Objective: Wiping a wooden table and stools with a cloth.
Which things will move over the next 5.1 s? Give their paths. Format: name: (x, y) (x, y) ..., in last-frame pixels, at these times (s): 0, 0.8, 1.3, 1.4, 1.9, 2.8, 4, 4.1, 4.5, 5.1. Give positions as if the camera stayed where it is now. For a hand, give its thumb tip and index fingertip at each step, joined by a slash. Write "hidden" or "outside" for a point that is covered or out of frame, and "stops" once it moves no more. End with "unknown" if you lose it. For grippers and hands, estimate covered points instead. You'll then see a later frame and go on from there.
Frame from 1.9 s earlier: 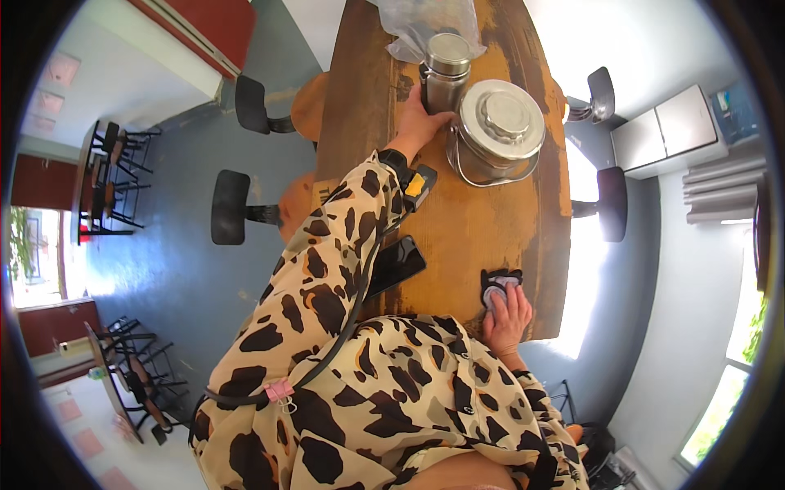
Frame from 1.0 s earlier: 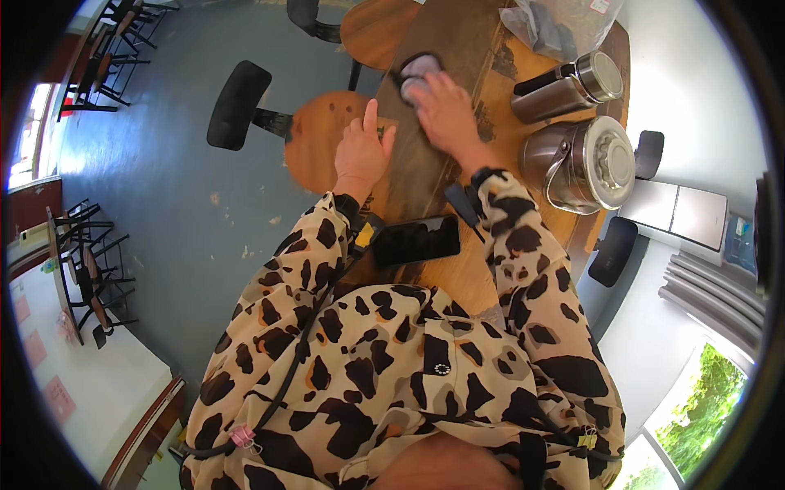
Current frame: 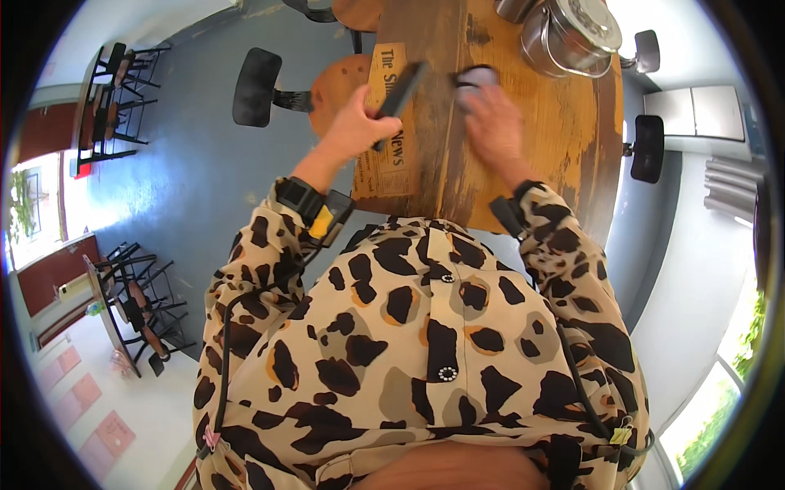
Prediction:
grey cloth with black trim: (475, 83) (506, 183) (594, 108) (560, 99) (600, 69) (603, 167) (407, 189) (446, 183) (531, 166) (392, 150)
black smartphone: (397, 98) (462, 101) stops
left hand: (396, 123)/(367, 89) (441, 121)/(441, 70) (433, 119)/(435, 75) (433, 122)/(431, 77) (408, 155)/(388, 120) (413, 148)/(393, 115) (320, 242)/(321, 232) (329, 240)/(330, 232) (351, 249)/(347, 244) (313, 262)/(315, 261)
right hand: (473, 112)/(471, 95) (506, 216)/(503, 199) (583, 126)/(584, 112) (557, 132)/(555, 116) (594, 85)/(595, 70) (585, 181)/(593, 165) (421, 203)/(404, 195) (471, 198)/(456, 190) (525, 187)/(519, 170) (404, 173)/(390, 159)

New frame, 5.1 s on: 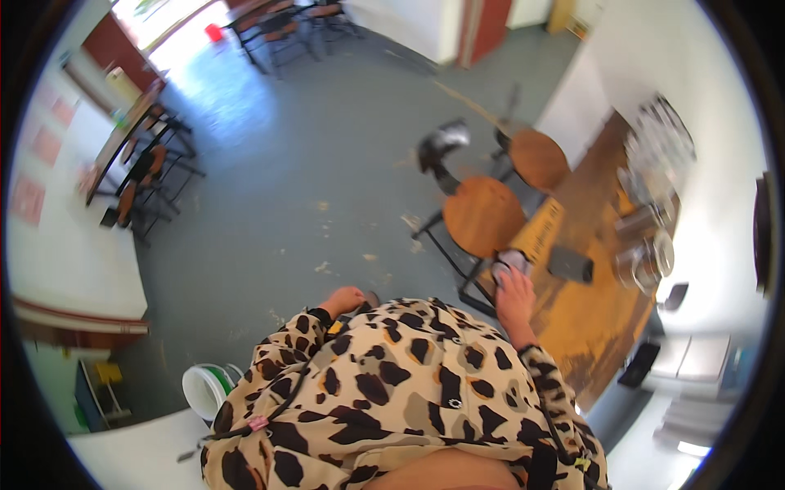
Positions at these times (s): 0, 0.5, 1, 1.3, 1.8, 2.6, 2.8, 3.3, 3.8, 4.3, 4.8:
grey cloth with black trim: (509, 267) (507, 270) (425, 190) (370, 143) (295, 85) (271, 57) (264, 49) (248, 36) (241, 25) stops
left hand: (363, 296)/(361, 297) (311, 294)/(309, 298) (304, 244)/(304, 249) (298, 218)/(298, 224) (268, 142)/(272, 146) (262, 59)/(265, 54) (252, 56)/(254, 52) (233, 60)/(236, 62) (239, 29)/(241, 29) (232, 38)/(233, 38) (231, 34)/(232, 35)
right hand: (503, 287)/(503, 272) (498, 279)/(499, 265) (449, 253)/(449, 252) (434, 196)/(436, 197) (296, 74)/(289, 81) (283, 46)/(282, 47) (281, 35)/(279, 38) (254, 14)/(250, 15) (237, 20)/(236, 21) (249, 9)/(248, 9) (255, 9)/(255, 10)

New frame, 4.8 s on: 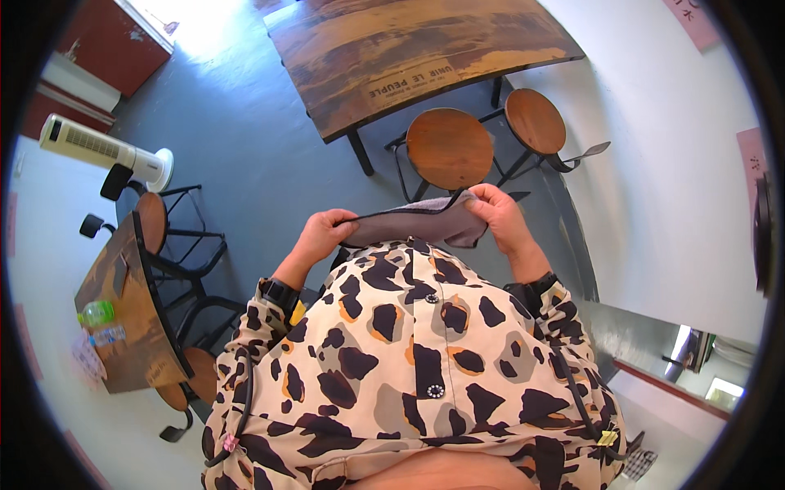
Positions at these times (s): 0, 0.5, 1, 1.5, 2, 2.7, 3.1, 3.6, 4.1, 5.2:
grey cloth with black trim: (415, 224) (459, 131) (486, 160) (469, 150) (484, 135) (502, 132) (467, 167) (466, 165) (430, 164) (466, 202)
left hand: (356, 221)/(357, 219) (421, 118)/(423, 129) (471, 163)/(476, 156) (454, 143)/(457, 138) (474, 127)/(498, 107) (440, 95)/(451, 67) (402, 87)/(399, 67) (404, 86)/(401, 66) (408, 86)/(407, 67) (396, 89)/(397, 69)
right hand: (469, 198)/(465, 191) (496, 123)/(493, 122) (500, 158)/(485, 138) (480, 146)/(467, 141) (494, 136)/(483, 129) (511, 137)/(505, 128) (456, 190)/(447, 186) (465, 180)/(465, 166) (445, 158)/(442, 150) (475, 205)/(467, 204)

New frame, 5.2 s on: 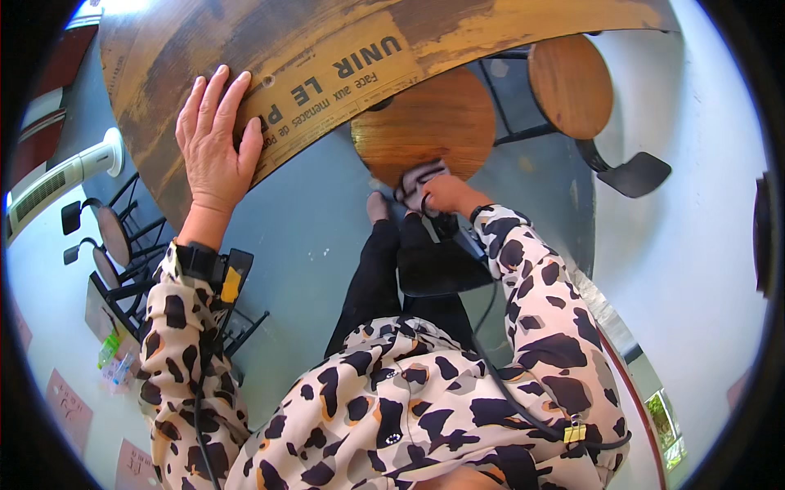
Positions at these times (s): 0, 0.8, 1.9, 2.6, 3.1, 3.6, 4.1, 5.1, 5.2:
grey cloth with black trim: (423, 185) (560, 102) (585, 120) (536, 140) (579, 118) (562, 64) (476, 144) outside outside
left hand: (254, 116)/(250, 72) outside (328, 3)/outside (333, 2)/outside outside unknown
right hand: (435, 192)/(426, 186) (571, 119)/(568, 109) (573, 115)/(588, 114) (524, 145)/(531, 139) (567, 118)/(571, 115) (557, 66)/(559, 60) (482, 155)/(479, 145) outside outside

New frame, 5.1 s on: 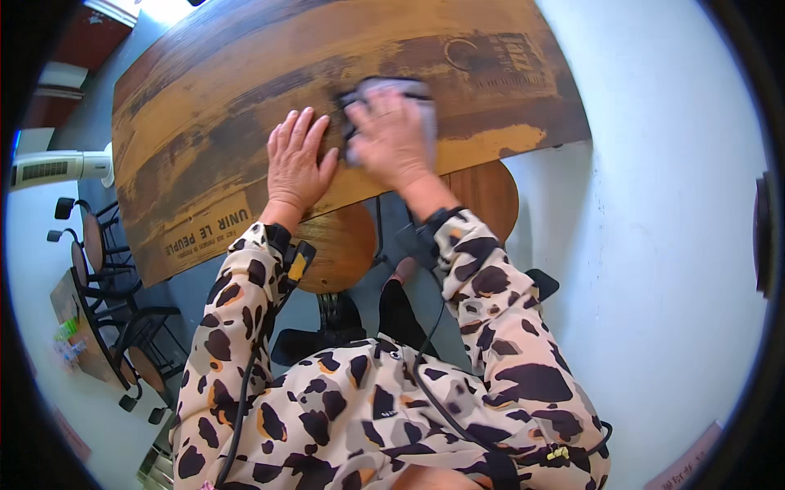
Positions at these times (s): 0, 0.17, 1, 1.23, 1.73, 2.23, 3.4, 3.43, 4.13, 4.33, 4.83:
grey cloth with black trim: (390, 118) (407, 113) (554, 79) (490, 83) (414, 103) (302, 122) hidden hidden (267, 178) (267, 178) (309, 176)
round wooden stool with black backrest: (331, 246) (331, 246) (331, 246) (331, 246) (331, 246) (331, 246) (336, 237) (339, 239) (393, 278) (409, 280) (409, 280)
left hand: (332, 147)/(322, 113) (322, 149)/(317, 116) (325, 153)/(323, 116) (323, 151)/(319, 117) (338, 141)/(326, 111) (203, 202)/(189, 178) (195, 200)/(182, 176) (195, 200)/(183, 176) (228, 209)/(212, 183) (249, 221)/(234, 188) (245, 229)/(246, 193)
right hand: (365, 131)/(366, 100) (385, 129)/(377, 103) (534, 73)/(542, 60) (467, 85)/(477, 61) (388, 125)/(387, 94) (276, 141)/(273, 111) (360, 352)/(360, 357) (367, 353)/(367, 359) (427, 370)/(424, 375) (387, 318)/(390, 309) (290, 186)/(297, 159)

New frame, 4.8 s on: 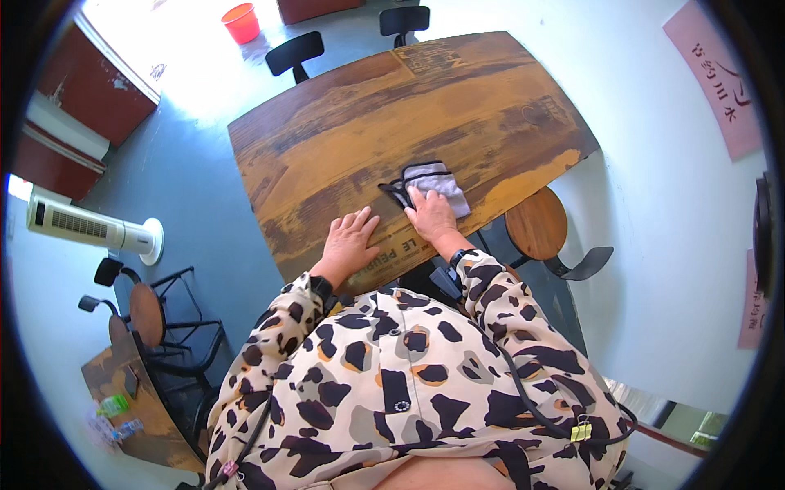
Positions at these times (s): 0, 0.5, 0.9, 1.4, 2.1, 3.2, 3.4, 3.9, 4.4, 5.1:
grey cloth with black trim: (430, 190) (529, 141) (583, 127) (488, 56) (538, 68) (433, 74) (498, 51) (482, 77) (530, 61) (510, 127)
left hand: (375, 245)/(375, 213) (413, 156)/(413, 138) (424, 124)/(416, 101) (428, 127)/(417, 104) (431, 129)/(421, 106) (430, 129)/(421, 105) (433, 126)/(424, 102) (430, 126)/(421, 102) (430, 126)/(421, 103) (420, 128)/(413, 108)
right hand: (408, 207)/(411, 185) (513, 149)/(515, 138) (570, 131)/(577, 129) (476, 64)/(476, 60) (538, 77)/(543, 74) (436, 92)/(429, 85) (496, 65)/(493, 62) (479, 97)/(471, 85) (523, 66)/(527, 66) (509, 141)/(506, 132)

